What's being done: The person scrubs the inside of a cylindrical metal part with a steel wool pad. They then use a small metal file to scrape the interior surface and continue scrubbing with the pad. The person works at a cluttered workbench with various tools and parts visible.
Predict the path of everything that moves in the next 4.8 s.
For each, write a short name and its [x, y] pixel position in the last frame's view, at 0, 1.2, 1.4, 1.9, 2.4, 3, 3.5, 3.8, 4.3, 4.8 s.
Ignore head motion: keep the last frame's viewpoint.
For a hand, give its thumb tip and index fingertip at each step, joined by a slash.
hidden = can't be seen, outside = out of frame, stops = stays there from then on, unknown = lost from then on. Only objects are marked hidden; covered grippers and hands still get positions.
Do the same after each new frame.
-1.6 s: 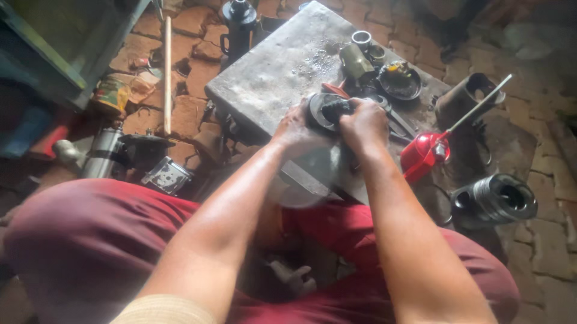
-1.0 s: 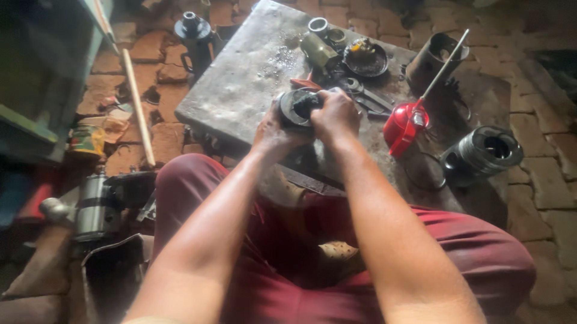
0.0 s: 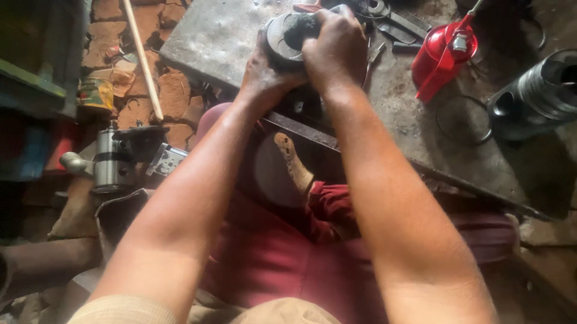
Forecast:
cylindrical metal piston: [290, 40] [277, 51] [277, 53] [286, 41] [292, 47] [281, 61] [288, 56] [284, 58] [293, 59] [287, 56]
gray-green steel wool pad: [305, 27] outside outside [262, 34] [263, 39] [262, 52] [287, 69] [306, 24] [273, 53] [269, 39]
left hand: [312, 75]/[281, 25] [300, 85]/[251, 23] [302, 85]/[260, 23] [305, 84]/[269, 26] [301, 87]/[265, 27] [289, 73]/[277, 42] [290, 78]/[261, 27] [303, 81]/[259, 33] [303, 92]/[261, 28] [300, 92]/[262, 36]
right hand: [316, 38]/[315, 12] [287, 13]/[295, 4] [280, 18]/[289, 11] [281, 63]/[270, 35] [286, 71]/[264, 41] [278, 62]/[265, 35] [298, 83]/[284, 52] [299, 34]/[308, 27] [290, 82]/[286, 64] [284, 57]/[282, 40]

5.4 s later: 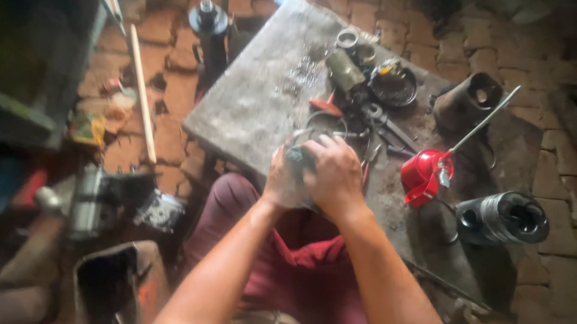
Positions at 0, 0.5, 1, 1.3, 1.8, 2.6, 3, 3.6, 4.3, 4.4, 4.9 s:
cylindrical metal piston: [309, 148] [315, 151] [318, 150] [319, 149] [320, 150] [325, 157] [333, 160] [333, 160] [333, 160] [333, 160] [318, 159]
gray-green steel wool pad: [298, 157] [371, 155] [381, 189] [381, 189] [381, 189] [381, 189] [381, 189] [398, 185] [384, 187] stops
small dark flat abrasive file: hidden hidden [347, 160] [347, 160] [364, 160] [437, 173] [451, 191] [433, 211] [432, 225] [413, 221] [369, 211]
left hand: [313, 176]/[294, 134] [326, 178]/[292, 128] [325, 180]/[293, 128] [326, 181]/[297, 127] [326, 186]/[291, 127] [341, 177]/[289, 129] [330, 186]/[283, 137] [387, 214]/[399, 198] [364, 202]/[364, 176] [346, 197]/[332, 156] [326, 185]/[312, 126]
right hand: [307, 168]/[304, 150] [381, 138]/[392, 129] [379, 199]/[394, 173] [350, 169]/[369, 149] [355, 164]/[364, 151] [418, 170]/[444, 164] [430, 180]/[441, 176] [427, 204]/[436, 197] [432, 229]/[442, 214] [413, 231]/[418, 213] [365, 218]/[375, 210]

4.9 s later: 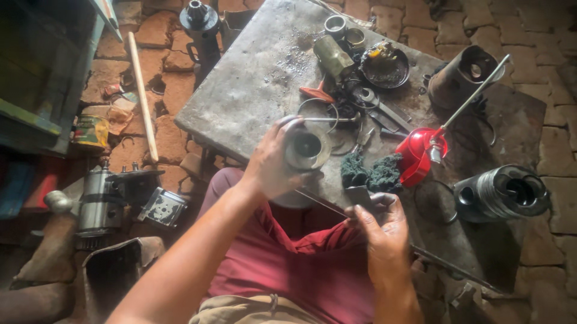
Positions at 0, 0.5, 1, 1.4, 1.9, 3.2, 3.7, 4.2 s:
cylindrical metal piston: [306, 148] [311, 175] [310, 173] [305, 172] stops
small dark flat abrasive file: [362, 200] [349, 195] [319, 183] [317, 178] [316, 182] [311, 171] [310, 168] [314, 176]
left hand: [318, 175]/[300, 116] [330, 211]/[275, 135] [323, 194]/[296, 146] [325, 194]/[295, 145] [328, 203]/[293, 147] [327, 197]/[292, 147] stops
right hand: [358, 207]/[368, 199] [340, 201]/[348, 187] [310, 184]/[317, 172] [309, 177]/[312, 170] [306, 179]/[309, 173] [306, 175]/[310, 166] [307, 171]/[314, 161] [310, 180]/[317, 171]

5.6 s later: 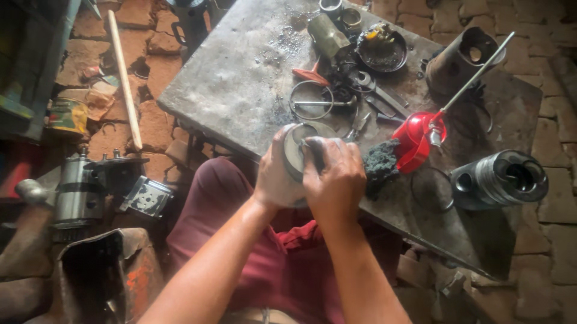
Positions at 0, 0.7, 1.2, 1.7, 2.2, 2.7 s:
cylindrical metal piston: [302, 149] [302, 117] [305, 112] stops
small dark flat abrasive file: [314, 151] [313, 117] [314, 110] [314, 109] [313, 110] [309, 111]
left hand: [319, 173]/[289, 124] [312, 132]/[289, 90] [316, 135]/[288, 88] stops
right hand: [307, 148]/[312, 141] [309, 111]/[313, 104] [307, 107]/[312, 99] [306, 107]/[312, 100] [305, 110]/[310, 101] [303, 115]/[307, 107]

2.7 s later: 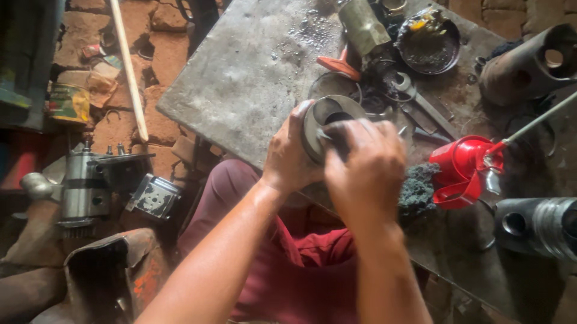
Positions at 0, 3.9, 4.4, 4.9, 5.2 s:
small dark flat abrasive file: [335, 139] hidden hidden hidden [491, 257]
left hand: [338, 157]/[307, 100] [357, 165]/[312, 100] [357, 161]/[311, 99] [350, 165]/[306, 100] [342, 165]/[301, 99]

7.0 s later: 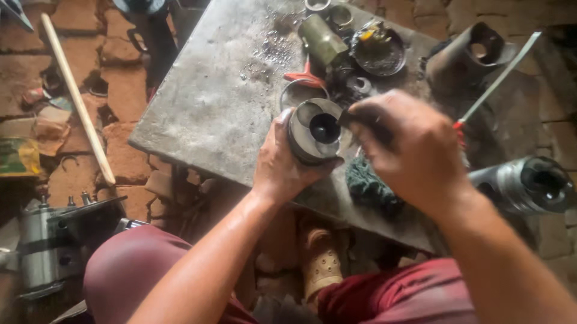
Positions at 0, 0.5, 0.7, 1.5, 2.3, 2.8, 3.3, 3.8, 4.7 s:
cylindrical metal piston: [316, 131] [317, 126] [316, 129] [316, 148] [318, 155] stops
small dark flat abrasive file: [368, 122] [352, 120] [367, 132] [347, 137] [334, 127] [326, 126] [331, 125] stops
left hand: [340, 159]/[292, 104] [337, 160]/[296, 105] [336, 164]/[298, 104] [327, 189]/[307, 120] stops
right hand: [353, 120]/[355, 106] [343, 125]/[346, 108] [356, 141]/[356, 120] [340, 141]/[343, 129] [328, 136]/[325, 124] [320, 130]/[320, 120] [324, 130]/[324, 124] [325, 129]/[323, 120] [329, 126]/[328, 118]

